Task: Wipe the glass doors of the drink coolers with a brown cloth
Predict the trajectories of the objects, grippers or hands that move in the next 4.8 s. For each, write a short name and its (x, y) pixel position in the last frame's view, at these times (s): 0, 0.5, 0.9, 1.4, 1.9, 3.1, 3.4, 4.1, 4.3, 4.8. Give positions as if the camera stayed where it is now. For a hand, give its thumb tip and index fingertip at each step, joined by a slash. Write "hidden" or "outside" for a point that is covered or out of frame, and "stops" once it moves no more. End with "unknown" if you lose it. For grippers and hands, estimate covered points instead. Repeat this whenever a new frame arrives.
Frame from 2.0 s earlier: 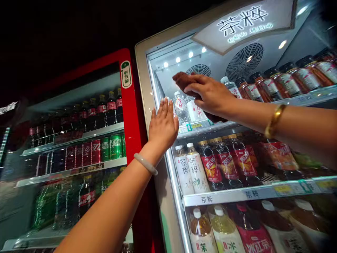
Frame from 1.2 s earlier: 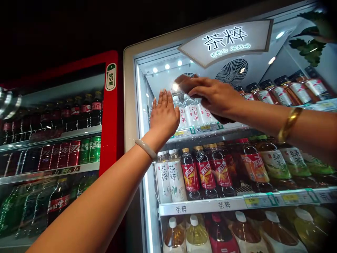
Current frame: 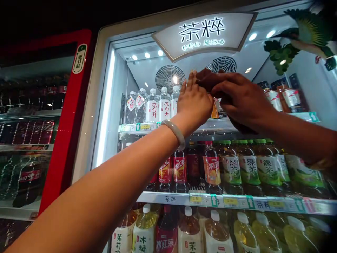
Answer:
brown cloth: (211, 82) (257, 76) (281, 80) outside outside outside outside outside (324, 225) (281, 198)
left hand: (207, 94)/(203, 78) (244, 98)/(234, 80) (268, 100)/(257, 82) (319, 116)/(313, 92) outside outside outside/(331, 196) (309, 238)/(299, 202) (310, 234)/(293, 199) (271, 217)/(260, 183)
right hand: (222, 101)/(209, 93) (265, 100)/(251, 88) (284, 105)/(273, 90) outside/(326, 90) outside outside unknown

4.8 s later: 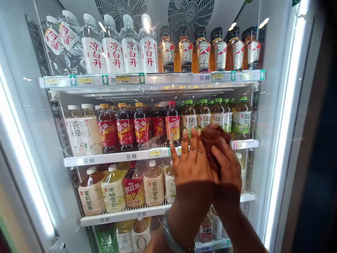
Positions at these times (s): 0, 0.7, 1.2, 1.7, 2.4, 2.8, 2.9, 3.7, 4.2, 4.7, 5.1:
brown cloth: (212, 142) (188, 146) hidden hidden (72, 164) (61, 162) (62, 190) (89, 195) (110, 201) (133, 207) (156, 205)
left hand: (202, 156)/(198, 133) (142, 161)/(140, 138) (105, 164)/(86, 141) (74, 167)/(44, 146) (50, 179)/(43, 155) (42, 190)/(34, 166) (44, 199)/(34, 176) (59, 228)/(58, 207) (82, 226)/(72, 210) (105, 229)/(97, 212) (113, 228)/(106, 210)
right hand: (216, 164)/(220, 147) (178, 164)/(178, 145) unknown

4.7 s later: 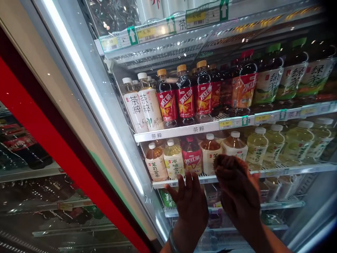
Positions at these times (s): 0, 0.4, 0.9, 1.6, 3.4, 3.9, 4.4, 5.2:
brown cloth: (228, 171) (245, 170) (273, 167) (283, 166) outside outside outside outside
left hand: (195, 188)/(194, 175) (201, 187)/(204, 173) (228, 183)/(233, 169) (260, 184)/(276, 168) outside outside outside outside
right hand: (220, 186)/(216, 179) (237, 183)/(235, 182) (261, 182)/(264, 183) (289, 184)/(291, 185) outside outside outside outside

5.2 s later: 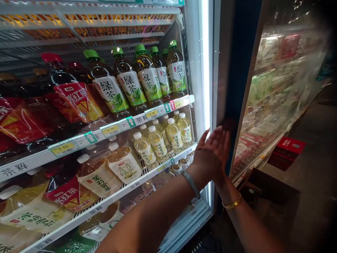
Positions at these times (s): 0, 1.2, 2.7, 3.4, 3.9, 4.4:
brown cloth: (228, 128) (206, 147) (181, 173) (148, 200) (133, 215) (128, 222)
left hand: (217, 144)/(225, 132) (195, 175)/(198, 159) (159, 208)/(156, 192) (143, 220)/(137, 204) (123, 236)/(116, 220) (115, 250)/(111, 231)
right hand: (206, 140)/(214, 125) (202, 162)/(203, 151) (176, 189)/(172, 179) (151, 218)/(136, 225) (140, 231)/(127, 243) (134, 240)/outside

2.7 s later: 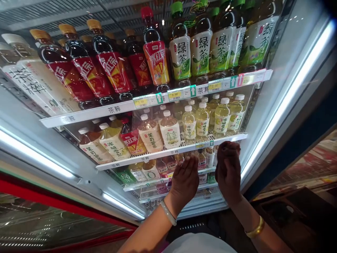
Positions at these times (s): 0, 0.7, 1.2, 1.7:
brown cloth: (226, 153) (190, 163) (175, 170) (169, 173)
left hand: (195, 173)/(198, 160) (181, 176)/(179, 162) (164, 180)/(163, 167) (157, 186)/(157, 174)
right hand: (218, 165)/(215, 155) (189, 177)/(180, 176) (179, 182)/(170, 185) (172, 186)/(164, 190)

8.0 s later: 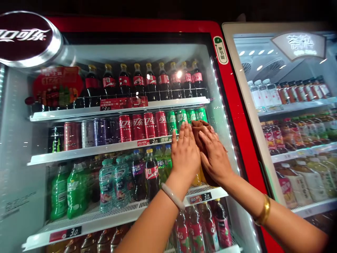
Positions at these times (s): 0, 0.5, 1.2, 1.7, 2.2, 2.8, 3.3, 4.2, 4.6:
brown cloth: (201, 132) (196, 117) (200, 100) (204, 87) (194, 75) (188, 59) (156, 68) (100, 85) (60, 103)
left hand: (194, 145)/(191, 128) (190, 123)/(188, 107) (181, 110)/(181, 96) (175, 101)/(175, 88) (162, 85)/(161, 72) (153, 79)/(156, 68) (128, 81)/(132, 68) (78, 95)/(83, 82) (52, 103)/(52, 85)
right hand: (204, 152)/(200, 135) (203, 132)/(194, 120) (200, 110)/(193, 98) (204, 93)/(198, 86) (195, 82)/(188, 70) (184, 69)/(182, 55) (155, 77)/(151, 61) (105, 98)/(91, 84) (75, 109)/(57, 103)

